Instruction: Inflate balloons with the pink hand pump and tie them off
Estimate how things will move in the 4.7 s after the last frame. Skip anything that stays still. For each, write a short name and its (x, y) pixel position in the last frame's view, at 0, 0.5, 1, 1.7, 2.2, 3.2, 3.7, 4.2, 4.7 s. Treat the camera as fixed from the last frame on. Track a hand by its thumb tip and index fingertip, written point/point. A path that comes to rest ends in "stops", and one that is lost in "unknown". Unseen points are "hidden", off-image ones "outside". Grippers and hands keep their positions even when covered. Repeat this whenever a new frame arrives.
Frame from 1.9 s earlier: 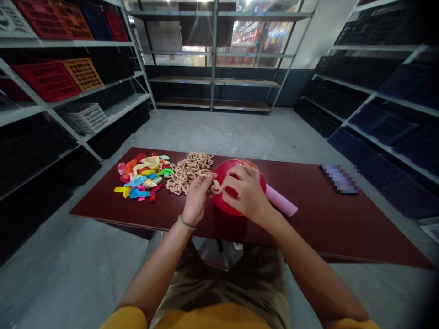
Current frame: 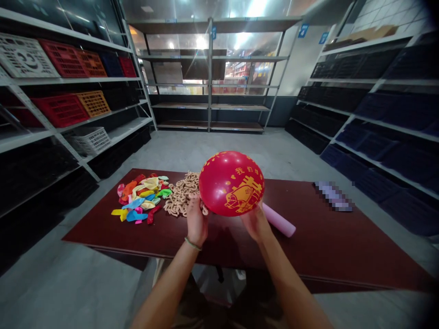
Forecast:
red printed balloon: (232, 184) (234, 174) (247, 156) (242, 176) stops
tan cord tie: (204, 207) (217, 181) (225, 165) hidden hidden hidden hidden hidden hidden
light blue balloon: (134, 204) (134, 204) (134, 204) (134, 204) (134, 204) (202, 203) (212, 204) (192, 197) (188, 197)
pink hand pump: (276, 219) (276, 219) (276, 219) (276, 219) (276, 219) (276, 219) (258, 204) (241, 212) (223, 219)
left hand: (201, 194)/(203, 202) (207, 190)/(203, 185) (184, 197)/(185, 195) (138, 205)/(139, 202) (129, 218)/(131, 214) (204, 210)/(207, 213) (214, 199)/(217, 200) (199, 197)/(197, 194) (193, 196)/(192, 193)
right hand: (253, 203)/(259, 180) (255, 183)/(257, 170) (249, 155)/(264, 158) (200, 176)/(200, 173) (141, 203)/(136, 200) (200, 194)/(196, 196) (255, 207)/(252, 194) (251, 222)/(245, 205) (236, 230)/(229, 214)

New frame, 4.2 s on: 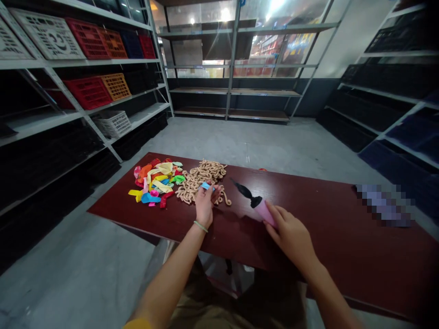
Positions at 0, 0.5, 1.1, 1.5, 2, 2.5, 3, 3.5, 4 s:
light blue balloon: (206, 186) (202, 186) (202, 186) (187, 167) (202, 170) (200, 167) stops
pink hand pump: (264, 211) (245, 218) (234, 216) (234, 222) (239, 223) (240, 229) (233, 221) (246, 245) (227, 220)
left hand: (213, 187)/(211, 183) (207, 185)/(206, 182) (207, 183)/(213, 187) (201, 175)/(203, 180) (211, 178)/(214, 184) (209, 177)/(212, 183) stops
right hand: (270, 221)/(266, 201) (252, 227)/(245, 209) (240, 226)/(237, 206) (247, 239)/(241, 216) (247, 240)/(246, 217) (254, 255)/(249, 227) (242, 242)/(238, 216) (260, 271)/(254, 240) (236, 239)/(234, 214)

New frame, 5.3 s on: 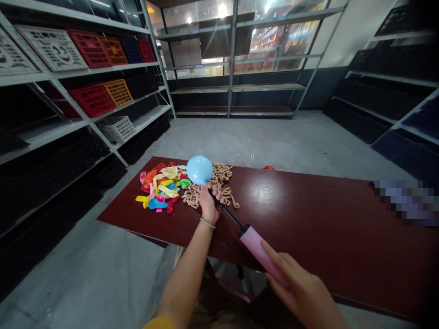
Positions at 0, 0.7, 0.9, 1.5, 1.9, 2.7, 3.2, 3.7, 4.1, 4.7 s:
pink hand pump: (256, 246) (238, 229) (247, 240) (237, 228) (238, 228) (242, 233) (246, 239) (233, 224) (247, 241) (233, 222)
right hand: (274, 271)/(265, 242) (251, 253)/(245, 227) (261, 262)/(254, 234) (247, 253)/(243, 226) (247, 247)/(244, 222) (251, 251)/(247, 226) (259, 265)/(252, 237) (241, 243)/(239, 219) (259, 265)/(254, 236) (241, 241)/(239, 216)

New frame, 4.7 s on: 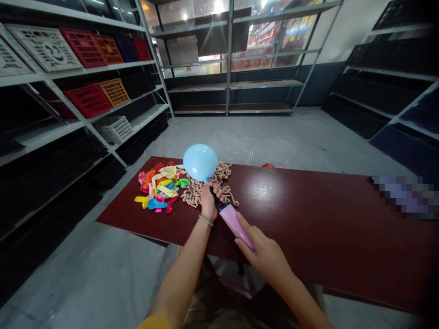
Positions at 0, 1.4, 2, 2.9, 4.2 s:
light blue balloon: (200, 163) (190, 164) (193, 163) (193, 162) (196, 161)
pink hand pump: (233, 220) (252, 226) (258, 237) (255, 237) (236, 222)
right hand: (241, 239)/(239, 214) (263, 243)/(254, 221) (272, 259)/(263, 237) (269, 260)/(261, 237) (246, 242)/(242, 219)

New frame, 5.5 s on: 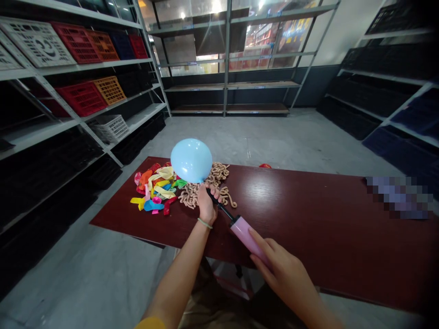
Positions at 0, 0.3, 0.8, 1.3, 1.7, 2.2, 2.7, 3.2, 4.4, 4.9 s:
light blue balloon: (191, 161) (194, 161) (192, 161) (194, 163) (192, 162) (195, 162) (220, 162) (236, 169) (255, 196) (251, 214)
pink hand pump: (246, 234) (232, 223) (240, 232) (235, 229) (289, 232) (301, 214) (301, 213) (312, 221) stops
left hand: (206, 182)/(209, 188) (208, 182)/(211, 188) (208, 183)/(212, 189) (209, 184)/(212, 189) (208, 184)/(212, 190) (211, 184)/(214, 190) (227, 189)/(230, 197) (228, 193)/(228, 201) (208, 203)/(211, 204) (222, 192)/(222, 190)
right hand: (256, 255)/(250, 230) (241, 241)/(238, 218) (250, 252)/(246, 226) (245, 249)/(243, 223) (298, 253)/(300, 226) (306, 227)/(310, 209) (299, 223)/(304, 203) (264, 207)/(255, 199) (227, 202)/(222, 206) (228, 196)/(225, 199)

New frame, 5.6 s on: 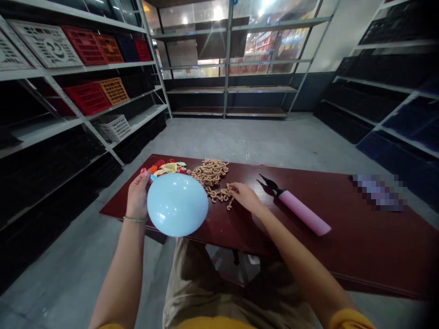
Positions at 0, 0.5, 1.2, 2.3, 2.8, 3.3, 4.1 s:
light blue balloon: (178, 205) (200, 213) (268, 214) (257, 217) (265, 223) (256, 216) (234, 180)
tan cord tie: (230, 200) (233, 185) (247, 171) (243, 177) (240, 173) (238, 179) (234, 165)
left hand: (151, 172)/(152, 178) (179, 175)/(176, 181) (243, 179)/(241, 184) (241, 177)/(238, 182) (242, 178)/(239, 184) (240, 176)/(236, 181) (234, 163)/(230, 168)
right hand: (230, 189)/(228, 185) (238, 183)/(238, 183) (247, 164)/(247, 163) (244, 170)/(248, 172) (244, 172)/(243, 172) (251, 181)/(244, 183) (232, 178)/(237, 169)

